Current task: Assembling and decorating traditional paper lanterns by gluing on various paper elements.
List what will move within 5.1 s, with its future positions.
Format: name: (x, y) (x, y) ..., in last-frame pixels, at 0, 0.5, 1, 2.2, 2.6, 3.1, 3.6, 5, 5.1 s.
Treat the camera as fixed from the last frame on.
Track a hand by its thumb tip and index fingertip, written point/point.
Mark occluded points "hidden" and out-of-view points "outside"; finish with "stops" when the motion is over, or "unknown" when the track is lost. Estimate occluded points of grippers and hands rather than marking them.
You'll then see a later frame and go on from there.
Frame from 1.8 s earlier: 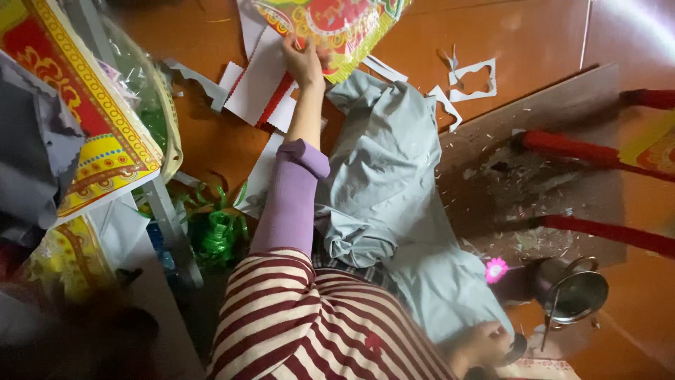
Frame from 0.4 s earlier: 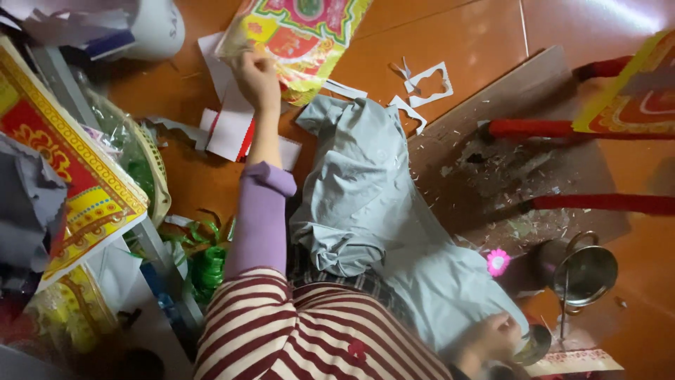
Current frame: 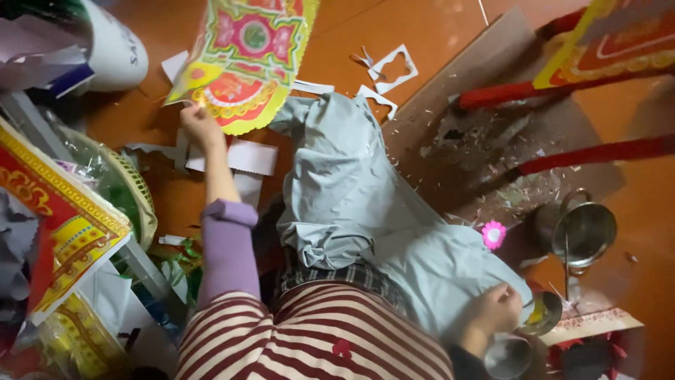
yellow and red scalloped paper panel with white back: (234, 97) (244, 62) (370, 72) (450, 172) (451, 163) (445, 167) (446, 164) (437, 167) (438, 168)
glue applicator stick: (566, 264) (566, 264) (566, 264) (624, 258) (557, 230) (537, 200) (481, 130) hidden hidden
plastic pack of yellow and red decorative papers: (251, 58) outside stops
left hand: (200, 102)/(195, 101) (207, 23)/(196, 20) (412, 140)/(412, 135) (421, 140)/(426, 139) (412, 147)/(423, 121) (406, 149)/(418, 123) (403, 142)/(408, 128) (400, 134)/(407, 134) (401, 136)/(407, 135)
right hand: (504, 285)/(506, 288) (472, 224)/(474, 225) (393, 185)/(454, 145) (583, 275)/(586, 268) (512, 258)/(515, 240) (491, 224)/(493, 214) (442, 172)/(445, 151) (505, 237)/(504, 232) (512, 227)/(509, 226)

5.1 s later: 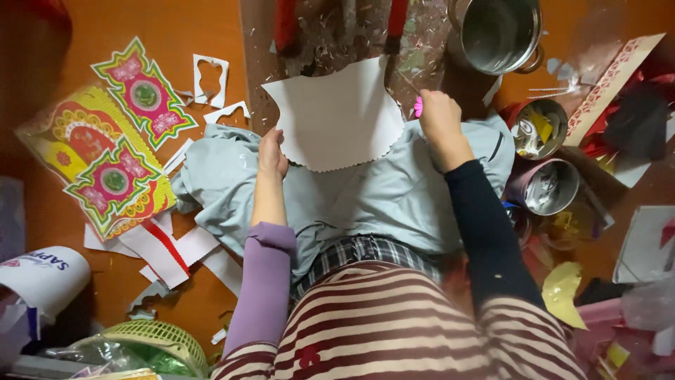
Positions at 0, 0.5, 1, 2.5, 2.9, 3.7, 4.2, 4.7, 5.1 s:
yellow and red scalloped paper panel with white back: (334, 116) (333, 111) (351, 113) outside outside (327, 41) hidden hidden hidden
glue applicator stick: hidden (470, 91) (539, 40) stops
left hand: (281, 130)/(285, 123) (281, 125)/(286, 118) (327, 118)/(317, 94) outside outside outside outside outside outside
right hand: (426, 101)/(424, 101) (493, 98)/(486, 99) (341, 75)/(342, 61) outside outside outside outside outside outside

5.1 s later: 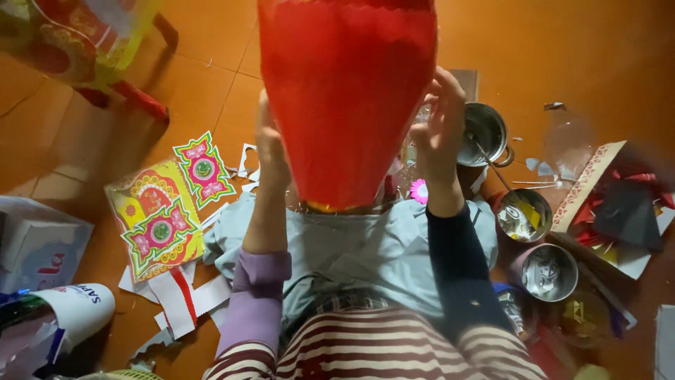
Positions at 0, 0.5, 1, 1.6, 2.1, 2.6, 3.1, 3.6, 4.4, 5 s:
yellow and red scalloped paper panel with white back: hidden (359, 158) (359, 158) (354, 147) (350, 149) (375, 140) (368, 141) (351, 135) (293, 152) (313, 149)
large red paper horse figure: (346, 100) (354, 100) (338, 106) (271, 96) (272, 103) (293, 99) (296, 95) (294, 101) (355, 106) (359, 100)
left hand: (269, 113)/(281, 79) (300, 108)/(299, 109) (275, 148)/(272, 118) (313, 206)/(316, 190) (374, 196)/(391, 179) (366, 155)/(377, 129) (369, 135)/(360, 81) (365, 163)/(371, 136) (294, 171)/(292, 163) (287, 174)/(282, 152)
right hand: (426, 109)/(431, 70) (412, 98)/(454, 66) (456, 125)/(459, 88) (385, 158)/(389, 137) (384, 163)/(377, 155) (386, 159)/(387, 156) (381, 159)/(386, 153) (380, 165)/(383, 158) (375, 180)/(368, 170) (384, 179)/(393, 156)

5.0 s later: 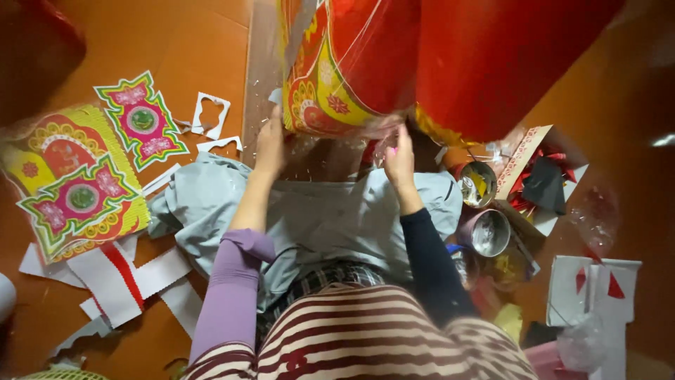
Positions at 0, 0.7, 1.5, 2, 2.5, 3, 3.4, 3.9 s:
yellow and red scalloped paper panel with white back: (327, 109) (345, 109) stops
glue applicator stick: (466, 132) (466, 132) (466, 132) (466, 132) (466, 132) (466, 122) (467, 114) (503, 76)
large red paper horse figure: (422, 63) (413, 45) (450, 80) (393, 58) (431, 62) (482, 37) (482, 37) (513, 18)
left hand: (286, 134)/(282, 107) (285, 95)/(281, 80) (294, 159)/(286, 131) (294, 135)/(276, 112) (355, 136)/(354, 118) (309, 161)/(307, 149) (314, 143)/(311, 95) (436, 73)/(435, 25)
right hand: (391, 145)/(402, 121) (331, 177)/(337, 173) (380, 165)/(391, 171) (379, 141)/(386, 114) (380, 98)/(438, 51) (464, 114)/(465, 114) (471, 132)/(471, 131) (509, 131)/(513, 113)

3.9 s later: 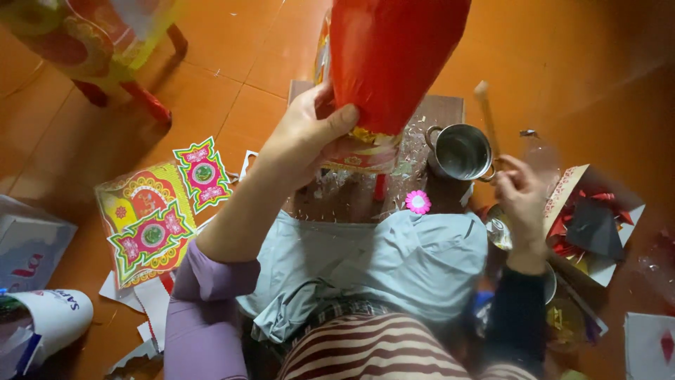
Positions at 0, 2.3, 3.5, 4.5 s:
glue applicator stick: (489, 127) (465, 67) (456, 57) hidden
large red paper horse figure: (385, 69) (398, 82) (393, 86) (397, 113)
left hand: (349, 110)/(372, 82) (384, 131)/(373, 84) (377, 133)/(365, 82) (336, 141)/(345, 112)
right hand: (499, 174)/(501, 158) (552, 103)/(564, 88) (589, 93)/(595, 77) (478, 187)/(477, 188)

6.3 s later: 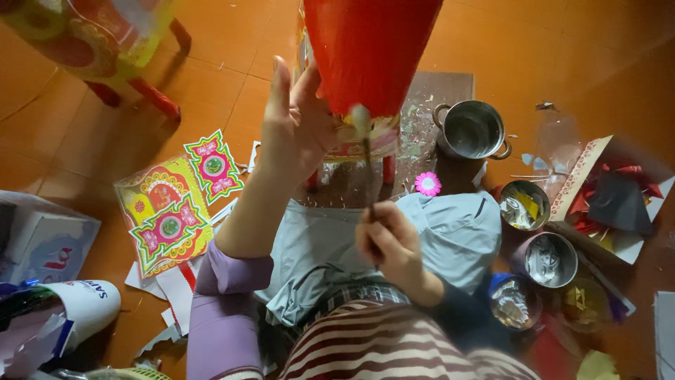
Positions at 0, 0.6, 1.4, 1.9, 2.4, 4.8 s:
glue applicator stick: (367, 169) (373, 158) (404, 92) (370, 119) (468, 141) hidden
large red paper horse figure: (364, 61) (339, 68) (315, 79) (229, 102) (237, 116) (435, 82)
left hand: (272, 62)/(339, 46) (254, 69)/(319, 56) (289, 119)/(288, 81) (305, 176)/(302, 167) (304, 182)/(302, 179) (322, 177)/(313, 160)
right hand: (374, 223)/(365, 218) (378, 206)/(364, 200) (412, 146)/(406, 138) (386, 163)/(382, 154) (466, 153)/(470, 148) unknown

